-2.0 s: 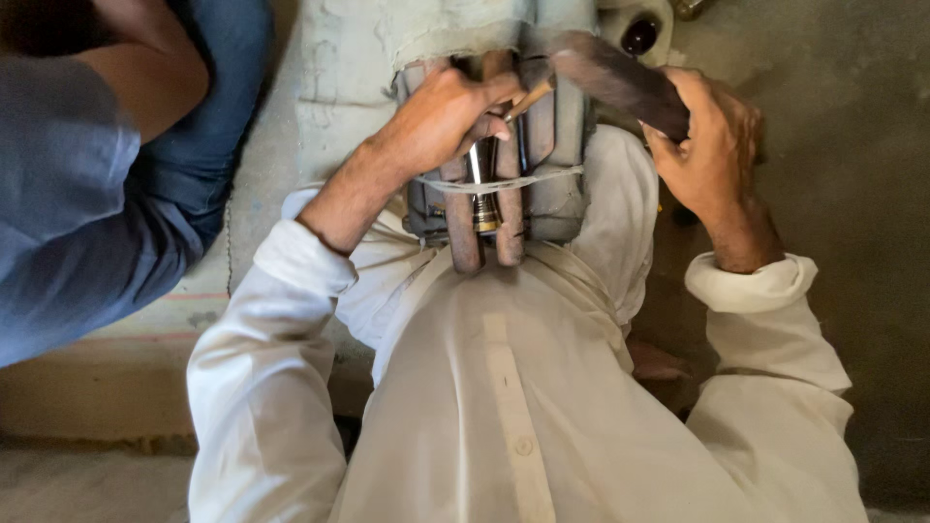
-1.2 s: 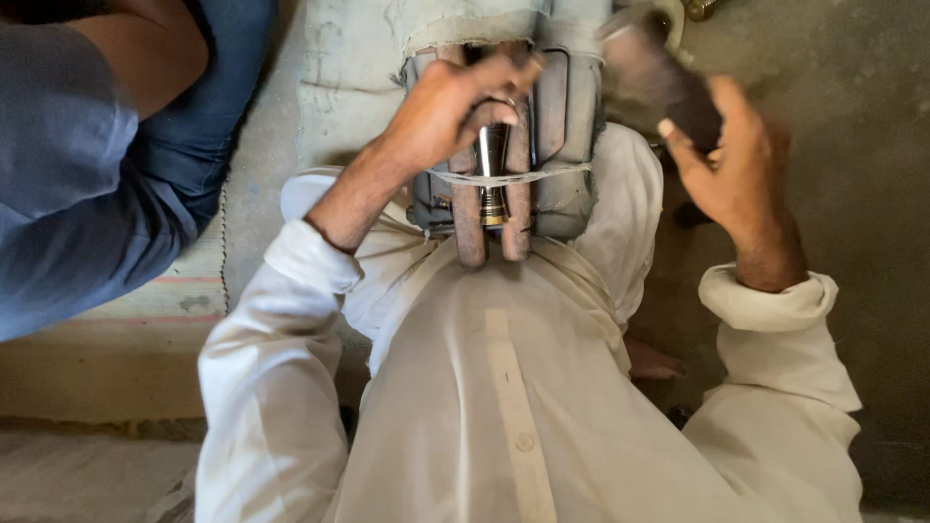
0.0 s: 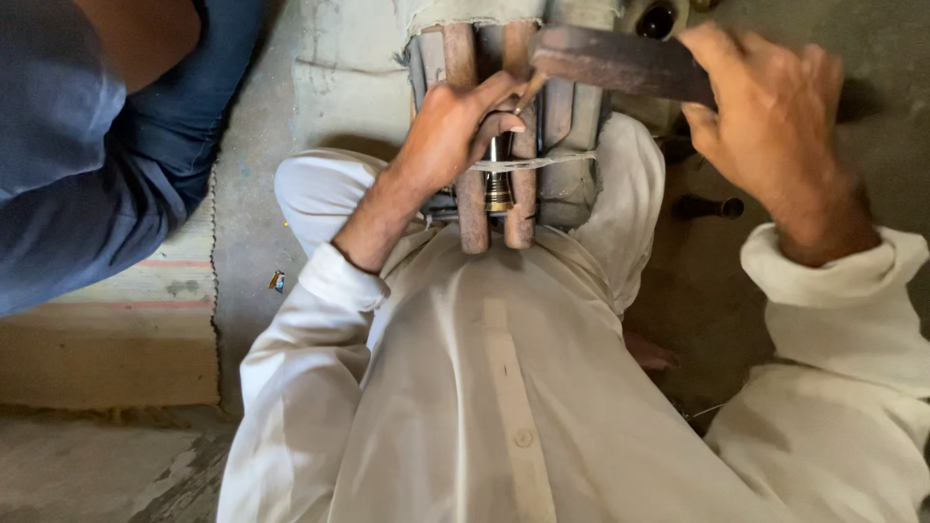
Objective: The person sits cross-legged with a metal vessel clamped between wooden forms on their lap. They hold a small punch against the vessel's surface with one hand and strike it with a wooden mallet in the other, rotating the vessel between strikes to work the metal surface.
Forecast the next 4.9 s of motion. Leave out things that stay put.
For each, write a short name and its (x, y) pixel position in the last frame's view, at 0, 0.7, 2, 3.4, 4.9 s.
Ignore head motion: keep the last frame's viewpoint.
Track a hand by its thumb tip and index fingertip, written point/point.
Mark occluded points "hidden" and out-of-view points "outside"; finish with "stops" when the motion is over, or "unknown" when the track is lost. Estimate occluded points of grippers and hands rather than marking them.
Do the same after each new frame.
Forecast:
small wooden-handled punch: (526, 96) (455, 96) (522, 91) (522, 100) (459, 107)
dark wooden mallet stick: (676, 73) (660, 63) (695, 36) (680, 82) hidden
left hand: (522, 120)/(518, 88) (489, 119)/(466, 105) (517, 121)/(514, 87) (511, 122)/(513, 96) (482, 112)/(460, 106)
right hand: (685, 88)/(687, 46) (667, 92)/(665, 43) (690, 75)/(703, 7) (692, 96)/(702, 60) unknown

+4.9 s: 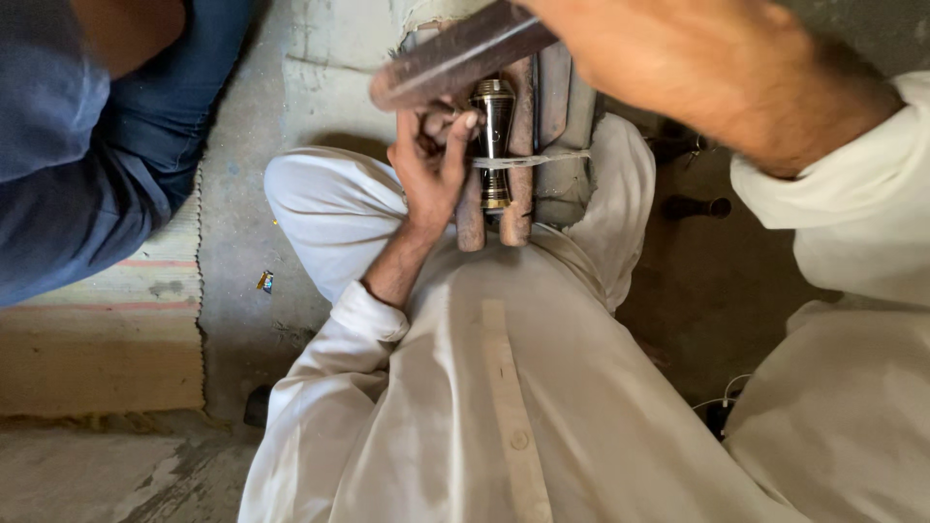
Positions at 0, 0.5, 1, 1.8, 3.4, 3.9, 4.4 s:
small wooden-handled punch: (448, 108) (460, 97) (491, 79) (532, 93) (447, 83) (451, 89) (446, 69)
dark wooden mallet stick: hidden (540, 35) (595, 15) (675, 91) hidden hidden (630, 32)
left hand: (470, 113)/(448, 106) (487, 110)/(462, 94) (501, 104)/(483, 74) (514, 123)/(526, 81) (478, 104)/(451, 96) (479, 107)/(452, 104) (475, 100)/(459, 70)

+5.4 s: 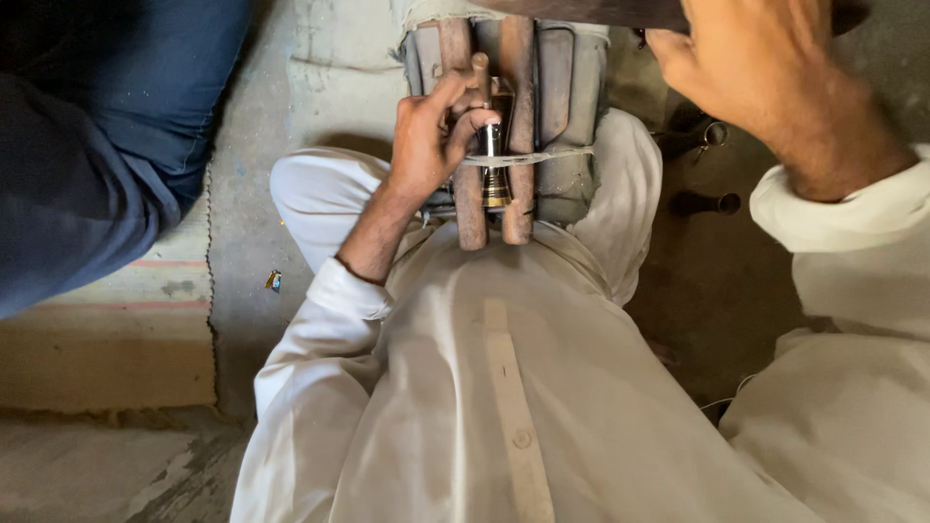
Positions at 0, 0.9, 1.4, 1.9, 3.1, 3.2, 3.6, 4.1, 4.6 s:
small wooden-handled punch: (482, 84) (419, 88) (540, 87) (553, 99) (516, 83) (524, 79) (526, 81) (546, 87) (560, 104)
dark wooden mallet stick: (639, 10) (643, 65) (644, 90) (660, 120) (682, 44) (695, 26) (753, 34) (709, 61) (666, 121)
left hand: (490, 113)/(482, 75) (454, 102)/(438, 89) (531, 115)/(536, 82) (531, 116)/(553, 84) (516, 106)/(505, 77) (520, 105)/(511, 75) (525, 107)/(516, 75) (530, 107)/(544, 76) (538, 124)/(553, 98)

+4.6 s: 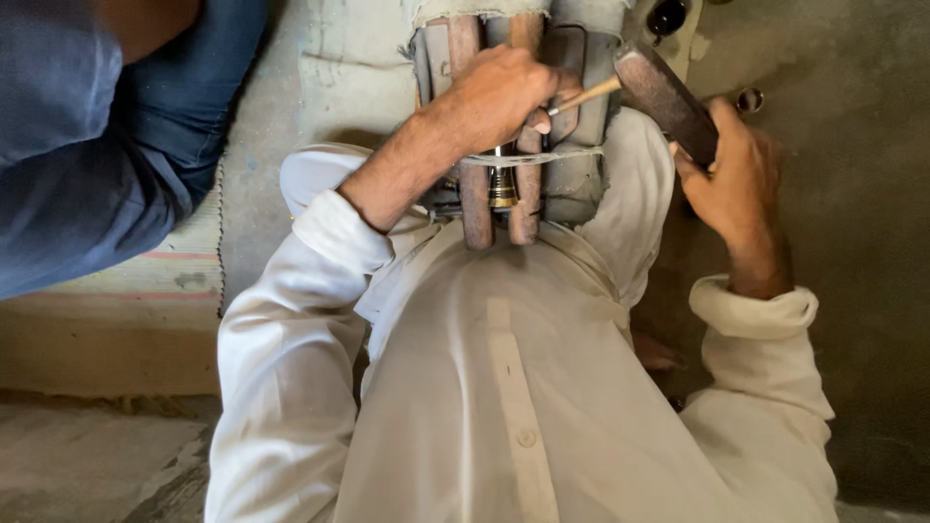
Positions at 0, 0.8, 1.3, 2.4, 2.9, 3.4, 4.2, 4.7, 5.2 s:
small wooden-handled punch: (574, 100) (469, 46) (438, 43) (448, 42) (450, 42) (452, 39) (412, 97) (421, 86) (409, 98)
dark wooden mallet stick: (683, 119) (619, 258) (594, 262) stops
engraved black and brass vessel: (503, 160) (503, 160) (503, 160) (503, 160) (503, 160) (503, 160) (511, 137) stops
left hand: (552, 121)/(567, 95) (491, 58)/(487, 22) (454, 50)/(449, 25) (466, 52)/(461, 27) (467, 50)/(461, 25) (472, 40)/(466, 13) (431, 111)/(421, 89) (441, 105)/(431, 79) (434, 126)/(422, 92)
right hand: (675, 146)/(708, 128) (618, 221)/(633, 207) (566, 393)/(533, 363) (673, 475)/(671, 479) (621, 482)/(620, 488) (560, 116)/(560, 99) (484, 104)/(502, 79) (493, 99)/(508, 70) (597, 114)/(599, 92)

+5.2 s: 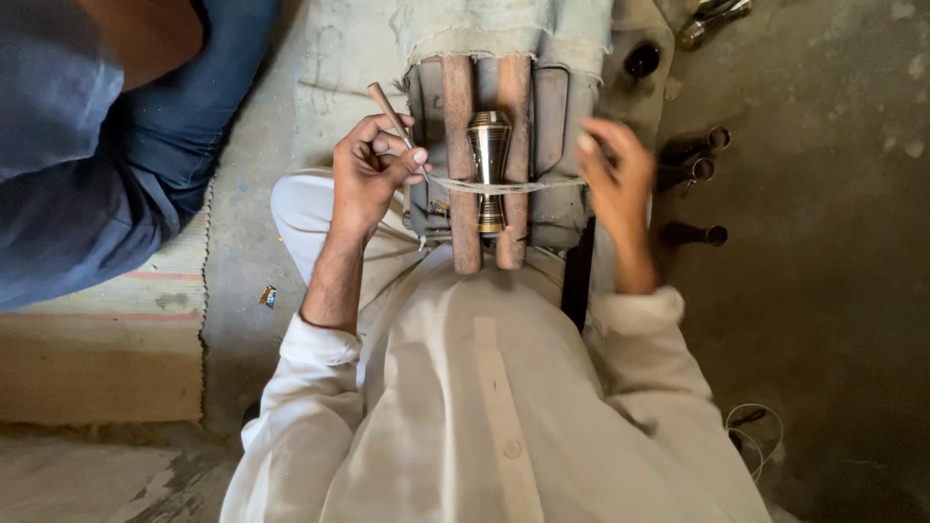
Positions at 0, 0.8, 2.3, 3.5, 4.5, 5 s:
small wooden-handled punch: (398, 126) (476, 97) (469, 89) (536, 97) (477, 84) (462, 86)
dark wooden mallet stick: (578, 269) (622, 235) (608, 97) (694, 63) (624, 24) (630, 33)
left hand: (423, 153)/(411, 121) (502, 143)/(489, 107) (494, 113)/(472, 101) (524, 122)/(526, 91) (495, 113)/(476, 88) (489, 112)/(464, 101)
right hand: (578, 146)/(581, 126) (617, 225)/(600, 209) (602, 121)/(627, 78) (686, 94)/(708, 61) (657, 35)/(676, 18) unknown

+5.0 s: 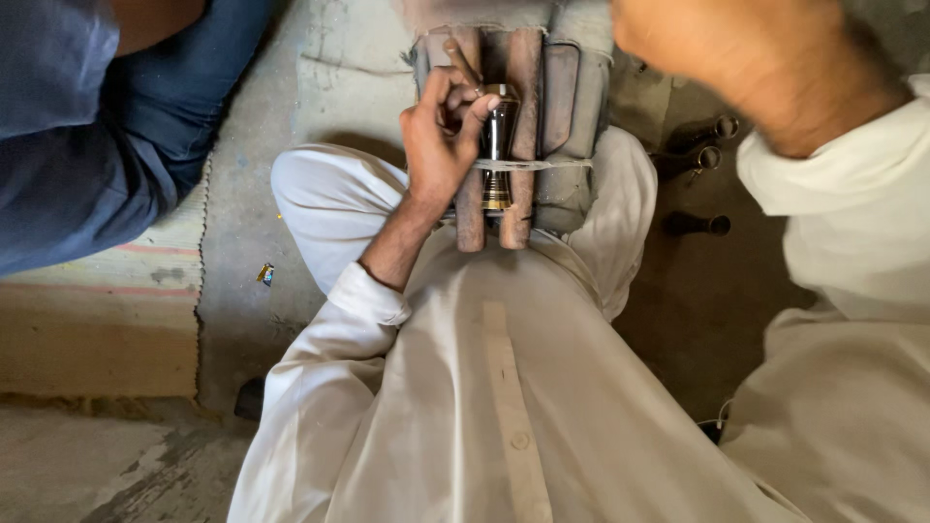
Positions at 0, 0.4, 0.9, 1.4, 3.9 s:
small wooden-handled punch: (466, 70) (445, 74) (510, 75) (517, 86) (500, 83)
dark wooden mallet stick: (656, 15) (661, 22) (667, 30) (719, 31) (626, 16)
left hand: (492, 97)/(468, 85) (478, 87)/(462, 77) (517, 107)/(509, 66) (511, 116)/(519, 81) (519, 110)/(508, 83)

